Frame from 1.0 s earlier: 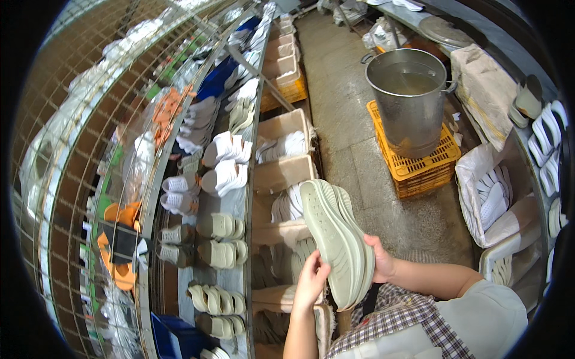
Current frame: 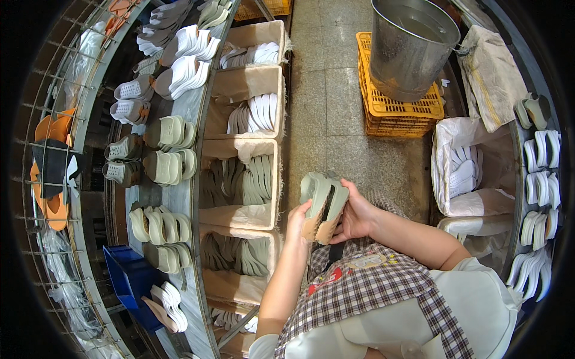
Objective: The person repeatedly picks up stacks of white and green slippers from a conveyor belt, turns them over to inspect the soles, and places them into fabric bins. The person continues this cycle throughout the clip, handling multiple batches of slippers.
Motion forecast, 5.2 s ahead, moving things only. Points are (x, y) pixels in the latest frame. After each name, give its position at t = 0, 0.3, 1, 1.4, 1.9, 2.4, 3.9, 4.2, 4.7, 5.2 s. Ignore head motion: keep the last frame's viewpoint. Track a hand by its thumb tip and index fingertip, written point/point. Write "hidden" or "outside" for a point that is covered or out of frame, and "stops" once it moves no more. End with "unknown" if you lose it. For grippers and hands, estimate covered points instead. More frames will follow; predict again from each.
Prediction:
stack of pale green soles with tan treads: (323, 208) (323, 207) (285, 178) (279, 175) (286, 185) (240, 202) (166, 317) (126, 268) (145, 199) (145, 199)
left hand: (308, 198)/(322, 195) (309, 196)/(318, 194) (282, 186)/(265, 167) (277, 193)/(255, 174) (269, 191)/(282, 179) (239, 219)/(253, 202) (178, 319)/(169, 291) (147, 268)/(151, 263) (125, 252)/(122, 254) (116, 166)/(118, 171)

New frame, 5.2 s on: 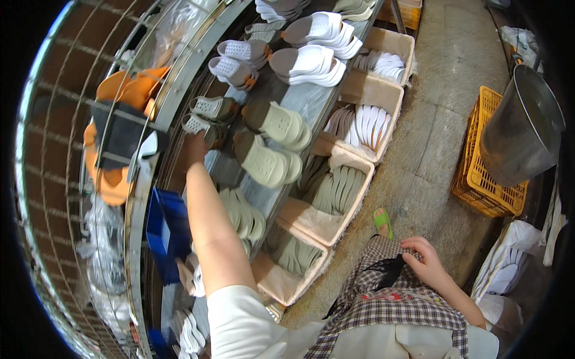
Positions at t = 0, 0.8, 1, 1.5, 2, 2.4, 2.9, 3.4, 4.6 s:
stack of pale green soles with tan treads: (204, 130) (199, 148) (194, 149) (376, 114) (437, 150) (438, 173) (438, 142) (437, 117) (426, 140)
left hand: (202, 129)/(202, 133) (202, 150)/(203, 147) (203, 152)/(206, 149) (404, 177)/(389, 166) (434, 125)/(430, 130) (433, 153)/(437, 162) (431, 131)/(430, 130) (427, 121)/(431, 114) (415, 125)/(414, 115)
right hand: (405, 257)/(404, 249) (381, 183)/(381, 178) (392, 183)/(387, 174) (451, 111)/(421, 104) (475, 135)/(450, 141) (472, 153)/(451, 163) (480, 132)/(469, 129) (484, 137)/(478, 110) (473, 151)/(472, 112)

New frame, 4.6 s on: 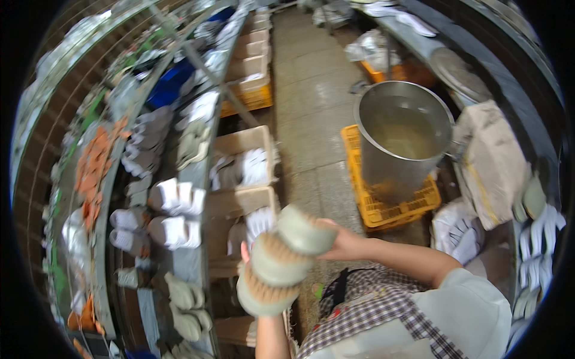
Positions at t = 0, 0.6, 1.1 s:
stack of pale green soles with tan treads: (283, 260) (276, 259) (264, 265)
left hand: (262, 262)/(262, 248) (266, 271)/(271, 247) (257, 274)/(267, 257)
right hand: (315, 262)/(301, 228) (318, 256)/(297, 235) (326, 252)/(302, 235)

